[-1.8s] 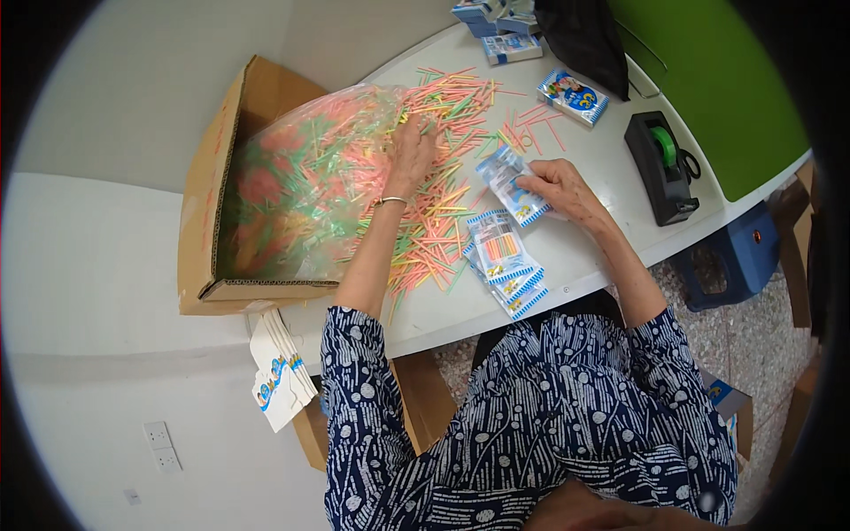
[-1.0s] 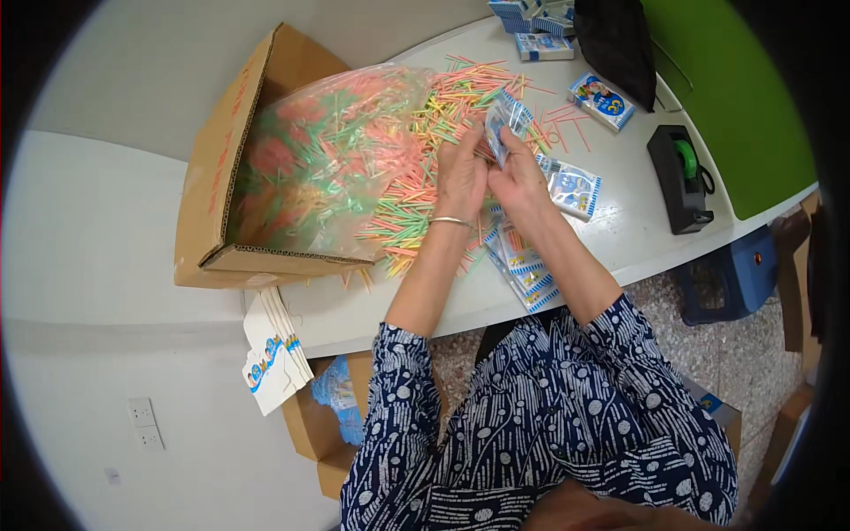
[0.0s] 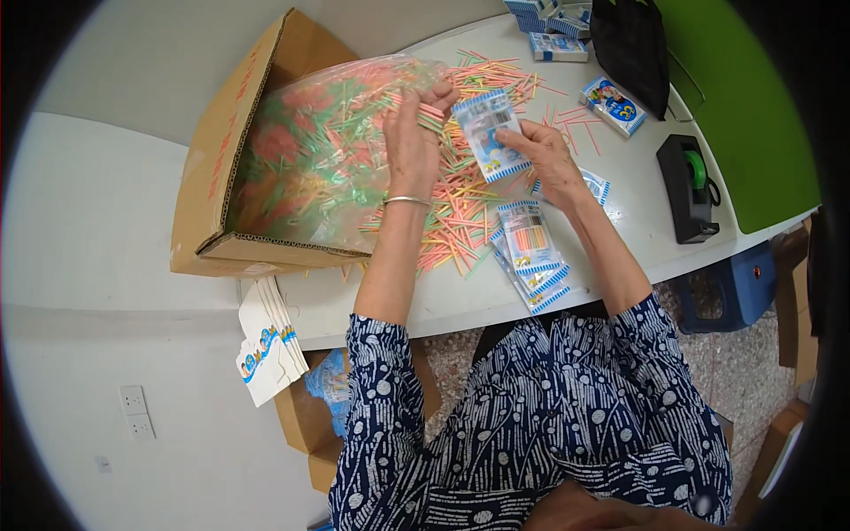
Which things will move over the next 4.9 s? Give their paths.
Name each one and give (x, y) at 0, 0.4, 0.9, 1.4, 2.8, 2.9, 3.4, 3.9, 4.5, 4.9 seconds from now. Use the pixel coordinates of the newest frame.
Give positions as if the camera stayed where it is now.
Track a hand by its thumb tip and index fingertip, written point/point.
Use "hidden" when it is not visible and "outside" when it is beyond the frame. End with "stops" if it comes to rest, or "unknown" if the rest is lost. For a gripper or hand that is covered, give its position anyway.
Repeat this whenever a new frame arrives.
blue and white candy pouch: (493, 135) (505, 175) (517, 185) (514, 181) (535, 240) (534, 242) (542, 241) stops
blue and white candy pouch: (588, 189) hidden hidden hidden (576, 189) (572, 189) (568, 174) (572, 182) (582, 187) (577, 192)
bunch of colorful candy sticks: (425, 114) (443, 114) (483, 145) (514, 186) (537, 242) (536, 243) (546, 240) stops
left hand: (408, 87)/(435, 87) (417, 80)/(449, 87) (485, 119)/(517, 136) (512, 169)/(508, 138) (532, 226)/(529, 193) (532, 225)/(529, 190) (551, 169)/(543, 161) (553, 173)/(548, 173) (561, 166)/(560, 159) (560, 161)/(550, 157)
right hand: (499, 133)/(492, 136) (514, 172)/(510, 185) (523, 180)/(512, 187) (525, 178)/(510, 178) (575, 180)/(581, 169) (580, 174)/(587, 162) (576, 171)/(578, 154) (583, 169)/(584, 173) (588, 175)/(587, 175) (578, 182)/(580, 192)

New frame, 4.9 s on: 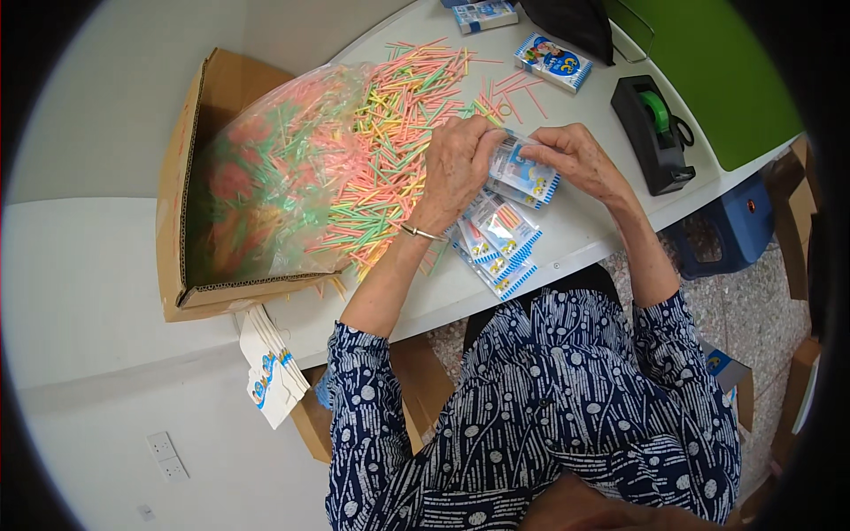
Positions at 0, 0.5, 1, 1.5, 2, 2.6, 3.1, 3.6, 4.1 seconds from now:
blue and white candy pouch: (522, 166) (520, 166) (513, 174) (512, 177) (514, 177) (513, 178) (514, 177) (512, 175) (509, 123)
left hand: (500, 136)/(491, 133) (498, 145)/(489, 150) (528, 91)/(496, 81) (508, 101)/(506, 95) (450, 146)/(448, 129) (460, 154)/(466, 143) (420, 199)/(426, 152) (422, 142)/(412, 126) (403, 109)/(403, 108)
right hand: (526, 154)/(533, 162) (525, 155)/(526, 161) (519, 174)/(530, 177) (519, 178)/(530, 178) (519, 177)/(536, 178) (521, 176)/(542, 178) (520, 172)/(542, 179) (519, 173)/(540, 180) (520, 125)/(521, 142)

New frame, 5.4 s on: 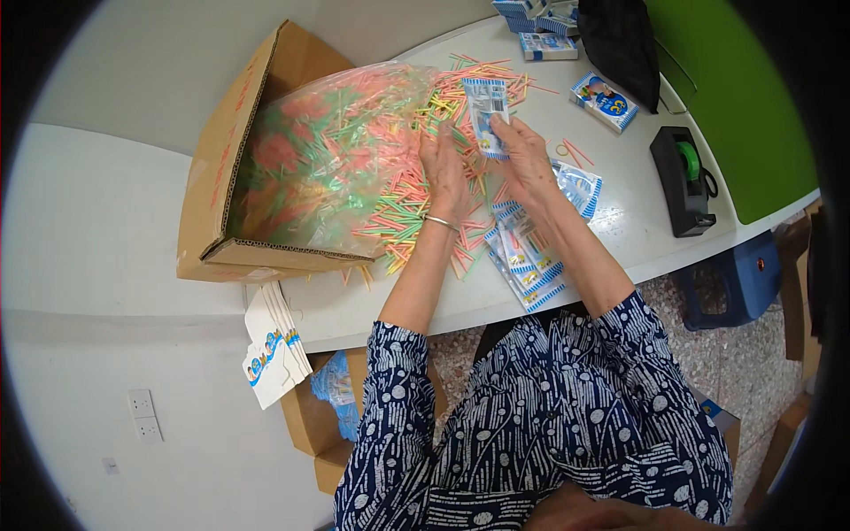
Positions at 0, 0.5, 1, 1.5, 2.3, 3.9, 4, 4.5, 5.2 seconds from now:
blue and white candy pouch: (487, 118) (503, 145) (510, 163) (516, 174) (522, 175) (539, 241) stops
blue and white candy pouch: (575, 190) (575, 190) (575, 190) hidden hidden (562, 173) (558, 174) (548, 183) (551, 184)
bunch of colorful candy sticks: (449, 135) (441, 134) (437, 135) (468, 139) (521, 182) (545, 239) stops
left hand: (447, 120)/(455, 124) (430, 116)/(453, 125) (429, 112)/(447, 117) (450, 111)/(484, 113) (513, 164)/(500, 139) (537, 163)/(536, 153) (533, 164)/(536, 160) (482, 149)/(479, 124) (472, 137)/(470, 116)
right hand: (496, 114)/(488, 115) (513, 148)/(507, 155) (518, 162)/(515, 175) (522, 173)/(513, 183) (531, 170)/(517, 170) (568, 166)/(564, 163) (562, 175)/(561, 172) (556, 177)/(559, 187) (552, 178)/(564, 192)

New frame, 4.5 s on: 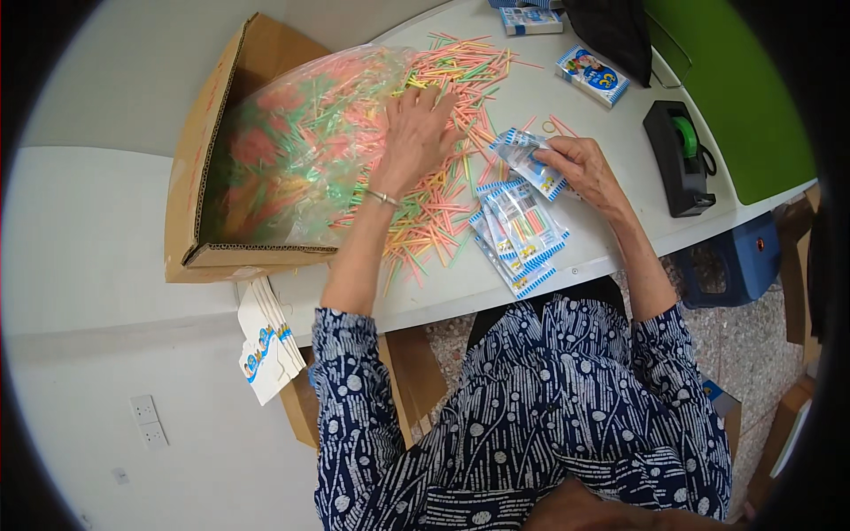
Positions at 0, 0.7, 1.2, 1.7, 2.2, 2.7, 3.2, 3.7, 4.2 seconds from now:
blue and white candy pouch: (530, 163) (530, 165) (526, 161) (496, 93) (477, 98) (482, 114) (490, 144) (495, 147) (498, 152)
bunch of colorful candy sticks: hidden hidden hidden (449, 104) (427, 103) (405, 102) (430, 98) (454, 111) (496, 158)
left hand: (461, 129)/(457, 103) (452, 118)/(449, 96) (450, 113)/(444, 102) (433, 86)/(451, 88) (450, 97)/(464, 124) (393, 81)/(420, 75) (430, 78)/(475, 88) (467, 109)/(478, 99) (486, 138)/(473, 100)
right hand: (541, 156)/(545, 166) (537, 156)/(550, 171) (536, 153)/(548, 167) (494, 92)/(480, 93) (477, 94)/(467, 95) (493, 108)/(486, 114) (497, 138)/(490, 151) stops

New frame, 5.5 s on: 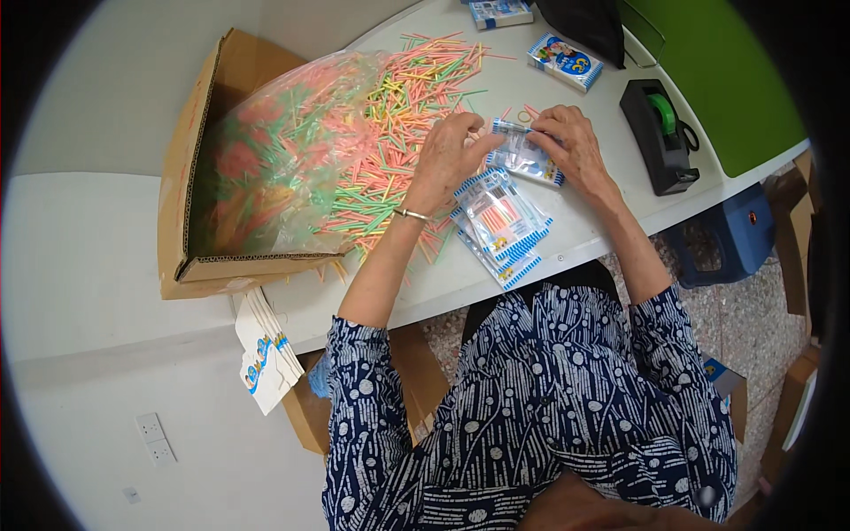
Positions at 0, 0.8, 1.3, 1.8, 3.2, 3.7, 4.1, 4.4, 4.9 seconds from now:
blue and white candy pouch: (526, 151) (506, 149) (499, 155) (499, 155) (479, 140) (488, 138) (492, 148) stops
bunch of colorful candy sticks: hidden hidden hidden hidden (415, 102) (424, 109) (425, 123) (408, 123) (425, 133)
left hand: (498, 143)/(480, 130) (490, 127)/(485, 128) (480, 92)/(463, 45) (462, 89)/(455, 71) (399, 79)/(421, 84) (411, 90)/(441, 93) (416, 104)/(446, 103) (391, 105)/(422, 98) (419, 116)/(445, 109)
right hand: (534, 139)/(536, 128) (513, 141)/(519, 151) (512, 154)/(525, 162) (510, 153)/(522, 160) (492, 139)/(493, 152) (502, 139)/(495, 150) (503, 146)/(495, 155) (500, 156)/(489, 158) (501, 157)/(489, 157)

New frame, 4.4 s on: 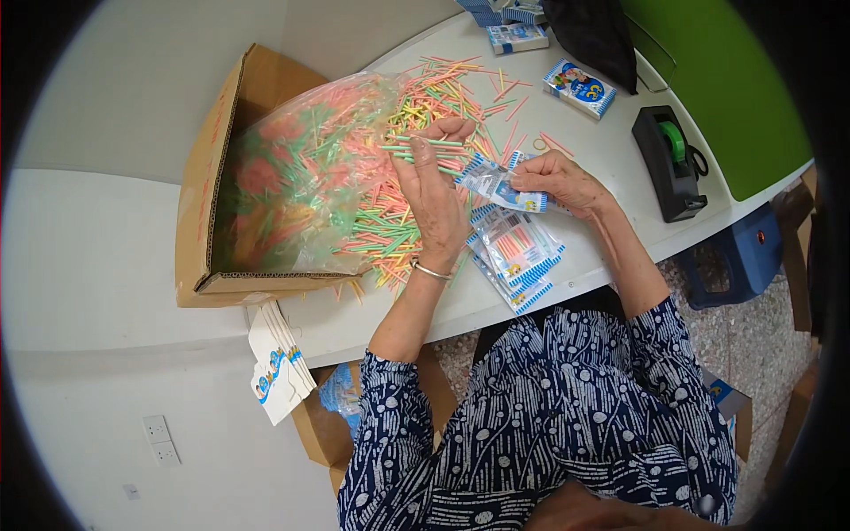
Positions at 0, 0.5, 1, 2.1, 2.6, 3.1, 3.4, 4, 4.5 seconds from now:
blue and white candy pouch: (503, 183) (506, 184) (502, 181) (509, 150) (499, 168) (502, 176) (496, 183) (515, 242) (515, 243)
blue and white candy pouch: hidden hidden hidden (553, 195) hidden hidden hidden (536, 180) (535, 172)
bunch of colorful candy sticks: (428, 153) (444, 162) (499, 184) (512, 159) (502, 174) (503, 184) (501, 188) (509, 245) (511, 248)
left hand: (412, 135)/(442, 127) (438, 146)/(463, 138) (464, 150)/(472, 138) (467, 176)/(456, 177) (445, 103)/(427, 86) (487, 154)/(485, 144) (494, 160)/(481, 139) (502, 224)/(491, 196) (516, 164)/(508, 155)
right hand: (515, 184)/(504, 186) (516, 185)/(504, 185) (514, 178)/(504, 180) (518, 161)/(519, 177) (510, 175)/(508, 189) (509, 184)/(505, 192) (508, 195)/(502, 195) (546, 178)/(553, 159) (546, 167)/(545, 146)

